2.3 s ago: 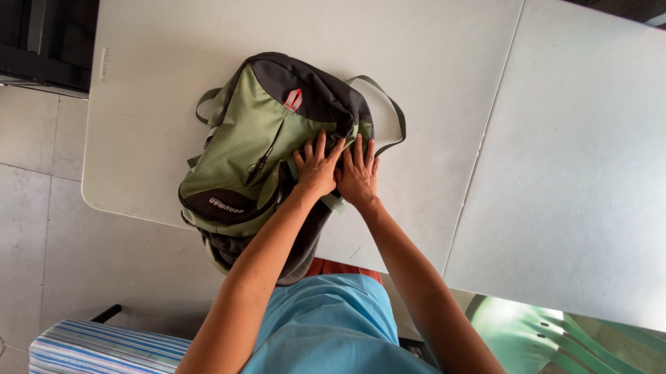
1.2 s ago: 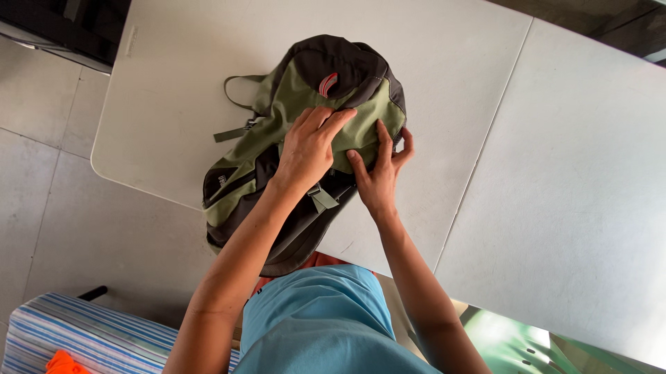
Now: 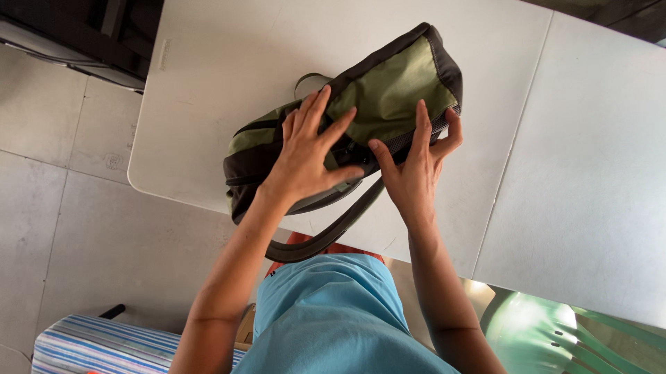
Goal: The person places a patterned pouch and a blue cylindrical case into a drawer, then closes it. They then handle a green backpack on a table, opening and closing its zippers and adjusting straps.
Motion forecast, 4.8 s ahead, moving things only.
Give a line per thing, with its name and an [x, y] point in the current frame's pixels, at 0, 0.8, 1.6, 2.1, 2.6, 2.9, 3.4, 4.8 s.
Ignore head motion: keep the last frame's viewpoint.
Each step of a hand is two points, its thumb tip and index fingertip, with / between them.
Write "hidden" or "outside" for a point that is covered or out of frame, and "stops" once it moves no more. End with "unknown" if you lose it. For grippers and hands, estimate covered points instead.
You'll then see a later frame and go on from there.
green and black backpack: [341, 130] [338, 120] [338, 114] [342, 113] [339, 114] [333, 111] stops
left hand: [362, 173]/[355, 110] [327, 178]/[301, 139] [305, 163]/[285, 141] [309, 159]/[288, 134] [347, 157]/[316, 117] [376, 160]/[376, 120] [370, 154]/[387, 111] [386, 148]/[374, 123]
right hand: [372, 143]/[423, 103] [356, 171]/[383, 109] [375, 160]/[401, 100] [373, 165]/[397, 99] [377, 149]/[412, 92] [374, 142]/[420, 88] [379, 140]/[418, 103] [410, 117]/[409, 98]

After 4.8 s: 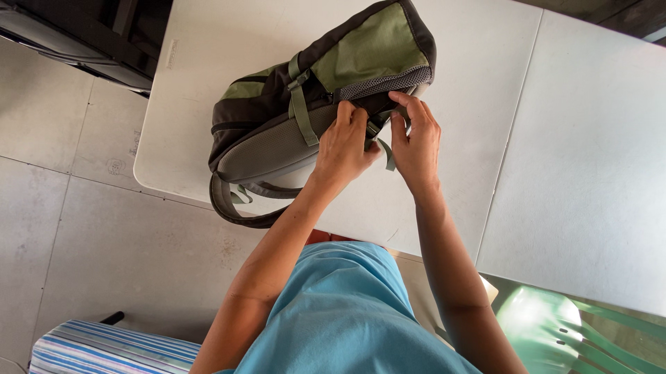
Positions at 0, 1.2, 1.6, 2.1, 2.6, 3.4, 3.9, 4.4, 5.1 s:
green and black backpack: [321, 109] [313, 112] [334, 129] [357, 143] [358, 132] [346, 135] [344, 132] [337, 148] [322, 156]
left hand: [375, 146]/[362, 121] [369, 140]/[355, 132] [379, 154]/[360, 143] [398, 162]/[391, 146] [396, 149]/[385, 134] [389, 155]/[380, 142] [380, 133]/[369, 119] [373, 143]/[366, 131] [344, 162]/[338, 131]
right hand: [395, 113]/[393, 94] [388, 115]/[389, 110] [407, 123]/[405, 120] [435, 129]/[436, 138] [419, 131]/[429, 106] [400, 126]/[399, 122] [393, 105]/[392, 97] [389, 121]/[386, 116] [360, 163]/[380, 122]

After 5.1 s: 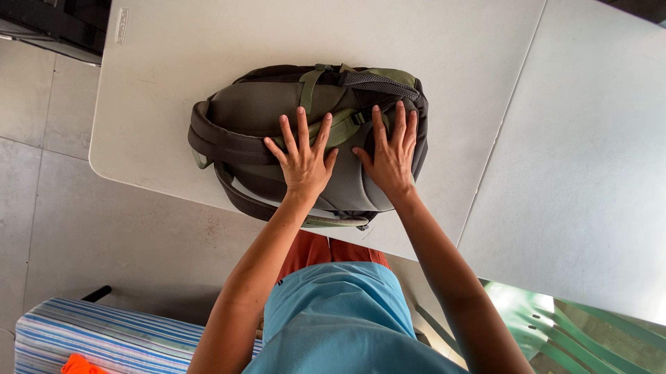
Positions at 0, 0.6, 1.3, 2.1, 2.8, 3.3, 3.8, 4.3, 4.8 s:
green and black backpack: [312, 141] [302, 143] [306, 142] [316, 138] [313, 132] [314, 128] stops
left hand: [337, 147]/[329, 115] [332, 143]/[327, 105] [332, 145]/[328, 108] [339, 146]/[337, 108] [367, 121]/[362, 105] [369, 118]/[367, 100] [368, 118]/[368, 99] [364, 118]/[362, 104] [362, 121]/[358, 108]
right hand: [354, 150]/[377, 108] [357, 142]/[381, 101] [359, 145]/[380, 103] [366, 141]/[389, 110] [377, 118]/[379, 101] [383, 106]/[379, 104] [376, 121]/[373, 100] [365, 123]/[366, 102] [366, 122]/[367, 102]

